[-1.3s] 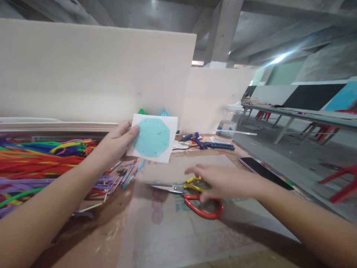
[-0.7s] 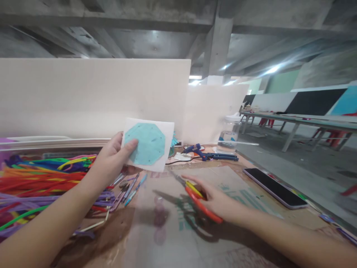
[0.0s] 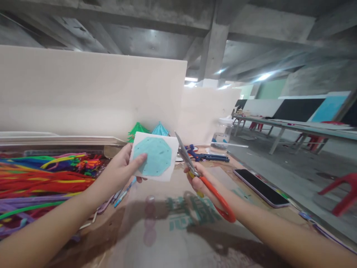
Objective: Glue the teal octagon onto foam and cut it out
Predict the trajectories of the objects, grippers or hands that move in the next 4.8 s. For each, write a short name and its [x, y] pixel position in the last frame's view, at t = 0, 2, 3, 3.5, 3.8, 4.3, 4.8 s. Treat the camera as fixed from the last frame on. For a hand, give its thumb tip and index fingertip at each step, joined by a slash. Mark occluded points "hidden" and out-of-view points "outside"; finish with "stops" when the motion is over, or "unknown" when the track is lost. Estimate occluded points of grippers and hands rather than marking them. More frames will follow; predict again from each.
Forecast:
teal octagon on white foam: [153, 157] [159, 170] [147, 171] [155, 163] [157, 163] [157, 163] [160, 172]
scissors with red and yellow handles: [198, 176] [198, 186] [199, 176] [193, 186] stops
left hand: [150, 153]/[146, 151] [159, 168]/[155, 165] [149, 158]/[146, 158] [145, 150]/[144, 151] [147, 152]/[147, 152] [150, 151]/[148, 153] [154, 159]/[152, 158]
right hand: [192, 178]/[185, 175] [187, 183]/[183, 186] [195, 175]/[186, 177] [190, 193]/[178, 186] [189, 188]/[180, 186] [186, 189]/[183, 192] [188, 189]/[181, 193]

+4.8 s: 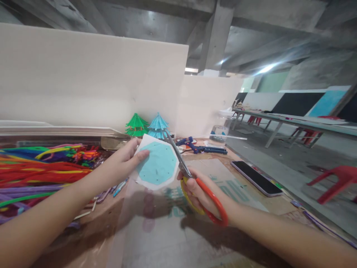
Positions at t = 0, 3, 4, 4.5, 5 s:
teal octagon on white foam: [157, 162] [135, 158] [150, 143] [142, 135] [144, 138]
scissors with red and yellow handles: [191, 177] [167, 204] [175, 196] [178, 179] [190, 163]
left hand: [151, 149]/[149, 149] [134, 139]/[143, 137] [148, 140]/[138, 151] [134, 132]/[131, 139] unknown

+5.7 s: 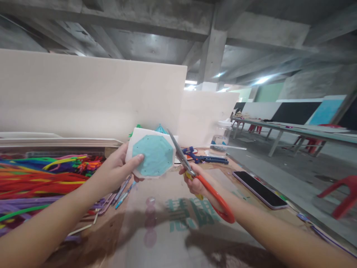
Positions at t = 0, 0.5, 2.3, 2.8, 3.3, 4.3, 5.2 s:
teal octagon on white foam: [152, 155] [153, 155] [150, 163] [146, 163] [147, 164] [149, 173] hidden
scissors with red and yellow handles: [195, 175] [195, 176] hidden [188, 183] [188, 185] [187, 189] [182, 209]
left hand: [149, 156]/[143, 151] [148, 156]/[145, 150] [150, 153]/[146, 153] [149, 152]/[145, 151] [149, 153]/[145, 152] [151, 161]/[149, 159] unknown

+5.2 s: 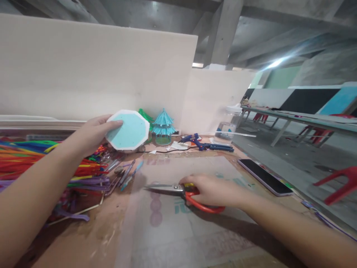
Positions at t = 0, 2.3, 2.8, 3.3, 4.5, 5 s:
teal octagon on white foam: hidden [159, 144] [168, 179] [167, 191] [167, 191] [166, 180]
scissors with red and yellow handles: [186, 193] [185, 200] [185, 200] [190, 197] [215, 164] [215, 161]

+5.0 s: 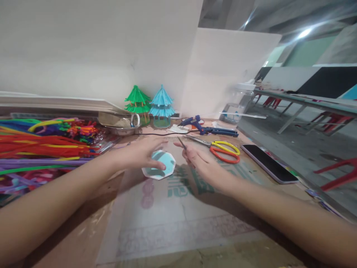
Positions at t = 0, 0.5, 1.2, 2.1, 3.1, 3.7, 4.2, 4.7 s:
teal octagon on white foam: [159, 165] [153, 147] [159, 158] [159, 159] [160, 160] stops
small pink thread snips: [185, 147] [186, 147] [183, 148] [182, 152] [182, 154] [181, 155] stops
left hand: [165, 169]/[172, 145] [151, 141]/[146, 141] [161, 163]/[153, 168] [158, 164]/[152, 170] [157, 165]/[154, 169] [157, 165]/[155, 169] [157, 166]/[158, 169] [157, 167]/[160, 168]
right hand: [183, 146]/[169, 145] [184, 147]/[175, 145] [184, 151]/[175, 146] [182, 155]/[175, 152] [183, 157]/[176, 154] [183, 157]/[175, 156] stops

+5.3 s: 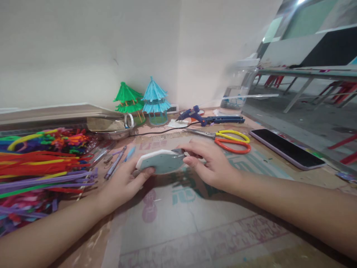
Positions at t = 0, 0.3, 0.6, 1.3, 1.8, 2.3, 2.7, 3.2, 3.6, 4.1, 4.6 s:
teal octagon on white foam: [161, 162] [162, 167] [162, 168] [163, 169] [163, 169] [159, 158] [159, 157] [161, 162] stops
small pink thread snips: [181, 153] [179, 160] [179, 160] [178, 162] [178, 161] [189, 142] [184, 146] [181, 153] stops
left hand: [154, 167]/[156, 161] [152, 171]/[158, 170] [153, 171]/[158, 171] [153, 172]/[159, 173] [155, 173]/[160, 173] [154, 162]/[155, 158] [152, 161]/[153, 158] [153, 166]/[156, 163] stops
right hand: [183, 158]/[174, 153] [181, 166]/[173, 159] [180, 165]/[173, 160] [180, 168]/[173, 161] [180, 167]/[173, 162] [186, 145]/[177, 138] [185, 148]/[174, 143] [183, 158]/[173, 153] [182, 156]/[174, 154] [183, 156]/[173, 156] [183, 157]/[174, 152]

